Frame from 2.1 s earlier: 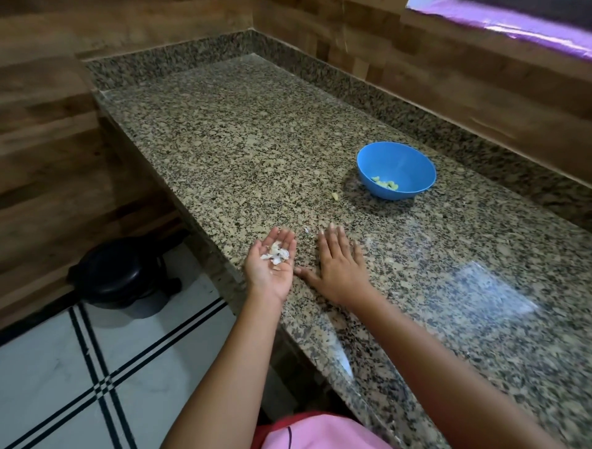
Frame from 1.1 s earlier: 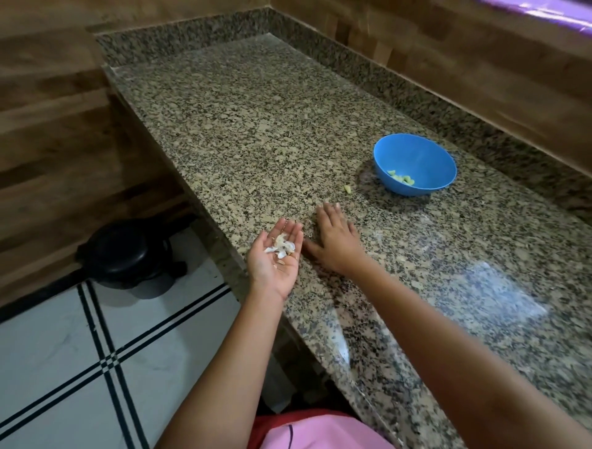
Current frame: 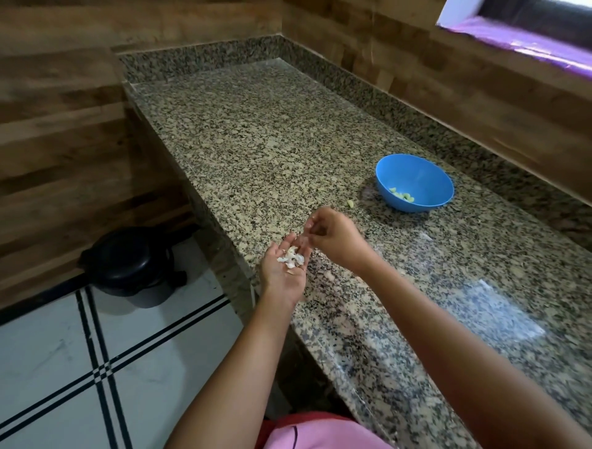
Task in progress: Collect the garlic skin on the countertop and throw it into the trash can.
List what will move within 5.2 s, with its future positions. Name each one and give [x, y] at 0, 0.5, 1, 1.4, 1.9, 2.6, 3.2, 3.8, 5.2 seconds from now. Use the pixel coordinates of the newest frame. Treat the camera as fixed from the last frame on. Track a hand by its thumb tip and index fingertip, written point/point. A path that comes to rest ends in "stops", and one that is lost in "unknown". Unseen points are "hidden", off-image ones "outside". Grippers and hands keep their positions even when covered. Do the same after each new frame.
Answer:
bunch of white garlic skins: [291, 257] [290, 258] [288, 256] [277, 250] [274, 250] [268, 270] [331, 254] [328, 230] [280, 236]
left hand: [276, 244]/[295, 237] [275, 246]/[293, 240] [274, 242]/[294, 233] [262, 236]/[284, 225] [259, 234]/[280, 225] [250, 254]/[272, 242] [317, 237]/[340, 231] [316, 216]/[338, 208] [264, 221]/[286, 209]
right hand: [312, 238]/[307, 233] [290, 244]/[288, 245] [308, 232]/[303, 216] [306, 270]/[326, 233] [311, 249]/[309, 234] [279, 257]/[274, 249] [370, 242]/[369, 226] [348, 236]/[358, 214] [307, 229]/[315, 205]

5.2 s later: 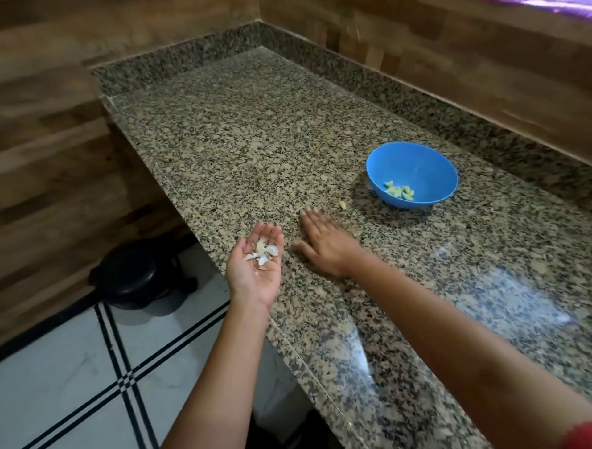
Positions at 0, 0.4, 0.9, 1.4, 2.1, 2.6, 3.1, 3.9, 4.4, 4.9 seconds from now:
bunch of white garlic skins: [263, 253] [278, 253] [263, 260] [253, 282] [254, 294] [249, 296] [258, 285] [258, 278] [264, 271] [254, 264]
left hand: [245, 237]/[266, 224] [262, 237]/[283, 224] [246, 244]/[268, 229] [234, 265]/[256, 251] [236, 274]/[258, 262] [232, 276]/[252, 263] [242, 265]/[263, 254] [241, 261]/[263, 249] [246, 257]/[266, 248] [236, 249]/[259, 237]
right hand: [294, 241]/[303, 210] [327, 239]/[347, 207] [307, 272]/[311, 236] [311, 294]/[332, 247] [275, 286]/[312, 250] [270, 294]/[308, 244] [281, 250]/[297, 215] [288, 266]/[286, 261] [272, 254]/[263, 249] [278, 246]/[280, 224]

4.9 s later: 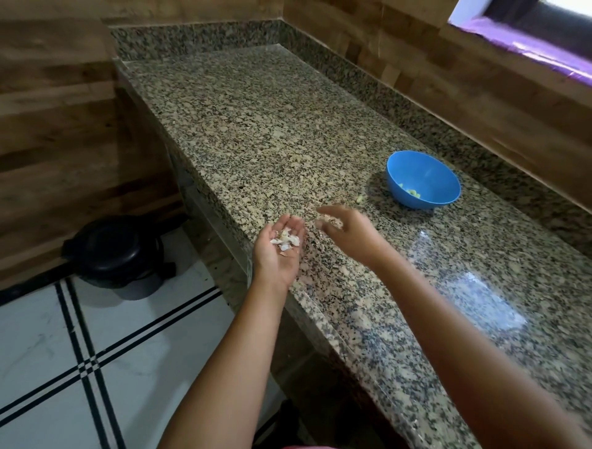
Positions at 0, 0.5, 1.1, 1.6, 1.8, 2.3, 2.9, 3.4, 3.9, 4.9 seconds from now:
bunch of white garlic skins: [286, 240] [284, 242] [282, 244] [281, 247] [282, 247] [282, 246] [285, 245] [279, 246] [280, 245] [265, 251]
left hand: [270, 224]/[292, 216] [269, 226]/[291, 217] [267, 225]/[290, 218] [266, 230]/[289, 220] [266, 230]/[289, 222] [266, 231]/[290, 221] [269, 229]/[291, 222] [262, 230]/[285, 222] [264, 229]/[284, 222] [249, 236]/[271, 225]
right hand: [316, 224]/[315, 206] [302, 256]/[320, 223] [318, 263]/[319, 226] [322, 245]/[319, 230] [322, 240]/[315, 237] [318, 244]/[309, 244] [316, 227]/[312, 215] [317, 241]/[307, 236] [303, 226]/[303, 214] [297, 241]/[293, 236]

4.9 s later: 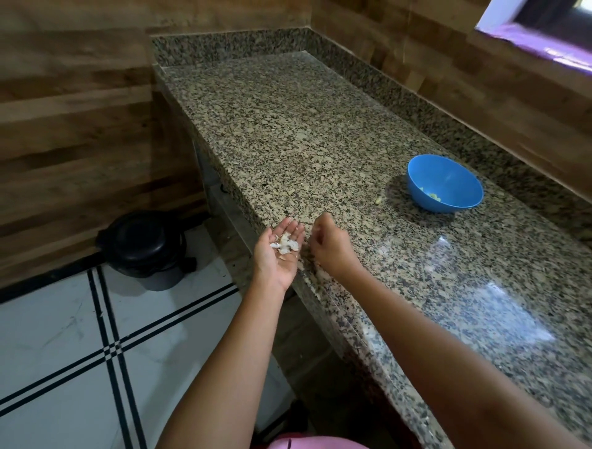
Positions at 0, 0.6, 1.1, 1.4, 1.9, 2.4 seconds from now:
bunch of white garlic skins: [285, 244] [285, 248] [268, 247] [267, 258] [171, 267] [104, 221]
left hand: [270, 229]/[292, 221] [271, 232]/[293, 224] [252, 232]/[274, 221] [251, 244]/[273, 232] [150, 256]/[169, 245] [92, 207]/[111, 205]
right hand: [316, 236]/[312, 232] [325, 261]/[343, 230] [294, 258]/[300, 225] [305, 226]/[297, 219] [186, 233]/[179, 233] [127, 195]/[124, 194]

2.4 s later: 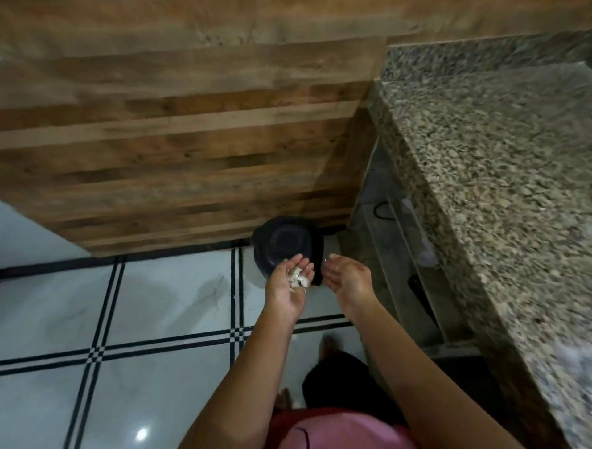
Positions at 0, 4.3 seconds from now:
left hand: [291, 262]/[305, 258] outside
right hand: [330, 260]/[327, 257] outside

